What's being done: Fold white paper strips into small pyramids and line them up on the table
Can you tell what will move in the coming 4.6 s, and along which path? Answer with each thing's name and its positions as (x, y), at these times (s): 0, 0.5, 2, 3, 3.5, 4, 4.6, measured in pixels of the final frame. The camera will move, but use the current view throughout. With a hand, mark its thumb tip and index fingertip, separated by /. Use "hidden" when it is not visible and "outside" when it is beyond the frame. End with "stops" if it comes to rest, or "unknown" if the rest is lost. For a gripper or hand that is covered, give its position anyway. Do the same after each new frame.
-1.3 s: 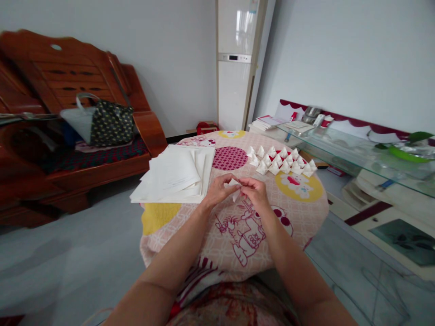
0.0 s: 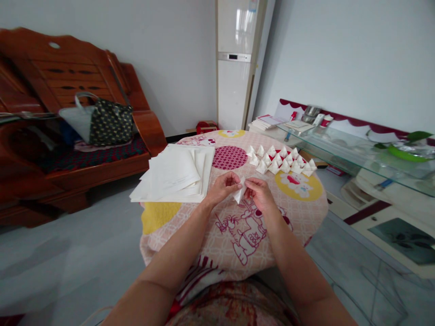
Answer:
small folded white paper: (240, 191) (239, 193) (241, 193) (235, 190) (235, 190) (234, 189) (240, 181)
left hand: (244, 186)/(238, 184) (240, 185)/(237, 187) (242, 186)/(239, 182) (238, 177)/(234, 182) (240, 177)/(234, 182) (240, 178)/(235, 183) (240, 185)/(239, 175)
right hand: (244, 183)/(244, 187) (242, 182)/(243, 189) (245, 183)/(248, 188) (241, 183)/(239, 183) (236, 185)/(236, 190) (237, 189)/(238, 191) (240, 188)/(241, 189)

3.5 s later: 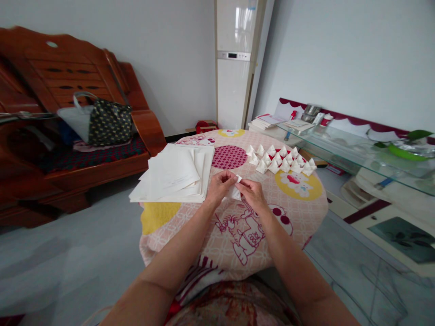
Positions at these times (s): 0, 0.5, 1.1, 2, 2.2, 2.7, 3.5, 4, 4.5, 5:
small folded white paper: (235, 189) (233, 188) (239, 180) (240, 179) (239, 178) (237, 177) (235, 183) (237, 185) (236, 191) (237, 193)
left hand: (240, 177)/(234, 181) (240, 178)/(235, 182) (240, 184)/(239, 175) (238, 180)/(241, 181) (237, 178)/(240, 183) (233, 173)/(236, 178) (237, 178)/(236, 176) (236, 180)/(232, 183) (232, 189)/(233, 182) (231, 193)/(237, 189)
right hand: (236, 185)/(236, 190) (237, 189)/(238, 190) (240, 187)/(241, 189) (242, 186)/(241, 187) (241, 186)/(242, 188) (242, 181)/(243, 185) (241, 185)/(241, 189) (242, 184)/(242, 189) (244, 191)/(245, 194) (244, 194)/(243, 193)

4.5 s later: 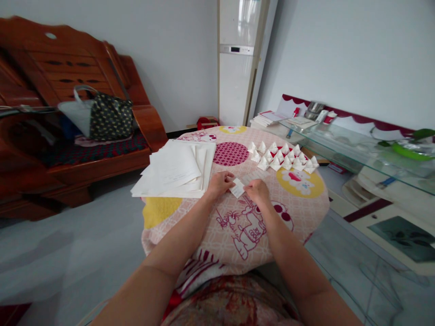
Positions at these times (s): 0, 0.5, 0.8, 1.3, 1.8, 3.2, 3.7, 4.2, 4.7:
small folded white paper: (237, 187) (238, 189) (238, 189) (238, 189) (237, 189) (237, 184) (245, 179) (233, 186) (239, 190)
left hand: (233, 185)/(234, 179) (232, 189)/(238, 186) (233, 192)/(238, 187) (232, 193)/(238, 186) (226, 190)/(235, 184) (233, 181)/(235, 175) (234, 180)/(234, 180) (229, 182)/(232, 178) (230, 189)/(237, 183)
right hand: (245, 188)/(246, 191) (245, 190)/(244, 190) (240, 193)/(244, 191) (243, 193)/(244, 190) (246, 190)/(244, 190) (247, 184)/(246, 186) (250, 176)/(247, 179) (233, 194)/(233, 198) (247, 187)/(241, 185)

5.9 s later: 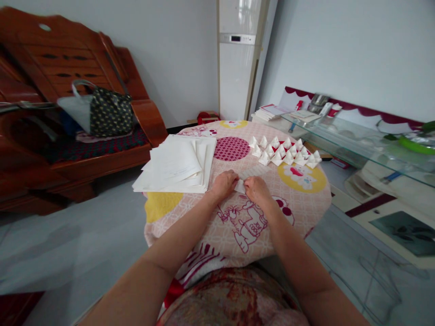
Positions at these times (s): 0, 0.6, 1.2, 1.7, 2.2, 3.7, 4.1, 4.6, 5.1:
left hand: (235, 181)/(238, 182) (234, 183)/(238, 179) (241, 183)/(240, 178) (243, 184)/(242, 178) (244, 184)/(243, 178) (237, 179)/(236, 185) (232, 184)/(233, 181) (231, 188)/(242, 185) (238, 188)/(242, 187)
right hand: (246, 186)/(244, 190) (250, 180)/(246, 179) (248, 176)/(246, 178) (250, 176)/(249, 178) (250, 176)/(248, 177) (247, 180)/(247, 178) (247, 184)/(246, 181) (248, 189)/(242, 188) (246, 187)/(244, 192)

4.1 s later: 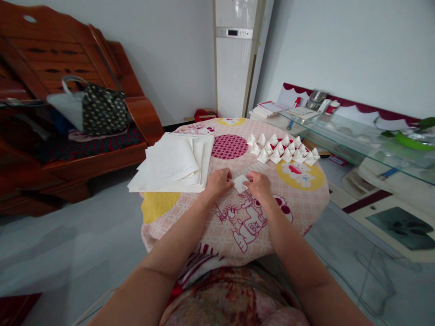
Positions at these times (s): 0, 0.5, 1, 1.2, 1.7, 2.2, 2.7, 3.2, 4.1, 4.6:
left hand: (230, 183)/(231, 180) (229, 186)/(240, 184) (236, 187)/(241, 186) (237, 184)/(239, 187) (234, 181)/(234, 184) (234, 181)/(233, 185) (233, 182)/(231, 184) (234, 182)/(231, 184) (237, 184)/(240, 189) (236, 181)/(243, 185)
right hand: (245, 183)/(245, 179) (246, 187)/(240, 186) (244, 186)/(243, 190) (246, 184)/(244, 189) (247, 185)/(251, 187) (248, 184)/(251, 187) (248, 184)/(250, 187) (248, 184)/(250, 187) (253, 186)/(254, 188) (244, 182)/(244, 183)

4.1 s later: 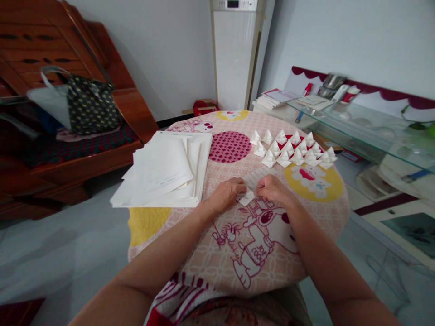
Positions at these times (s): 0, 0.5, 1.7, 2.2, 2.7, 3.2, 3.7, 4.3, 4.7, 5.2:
small folded white paper: (247, 197) (244, 197) (243, 196) (245, 195) (246, 196) (248, 186) stops
left hand: (240, 193)/(243, 198) (238, 189)/(245, 194) (234, 191)/(242, 191) (234, 193)/(243, 186) (238, 194)/(242, 190) (239, 184)/(235, 189) (239, 189)/(234, 192) (245, 182)/(239, 187) (242, 185)/(240, 188) (242, 188)/(243, 189)
right hand: (258, 194)/(259, 197) (247, 191)/(247, 192) (242, 193)/(245, 193) (252, 193)/(254, 193) (245, 192)/(250, 193) (251, 183)/(262, 188) (246, 182)/(252, 187) (246, 178)/(248, 182) stops

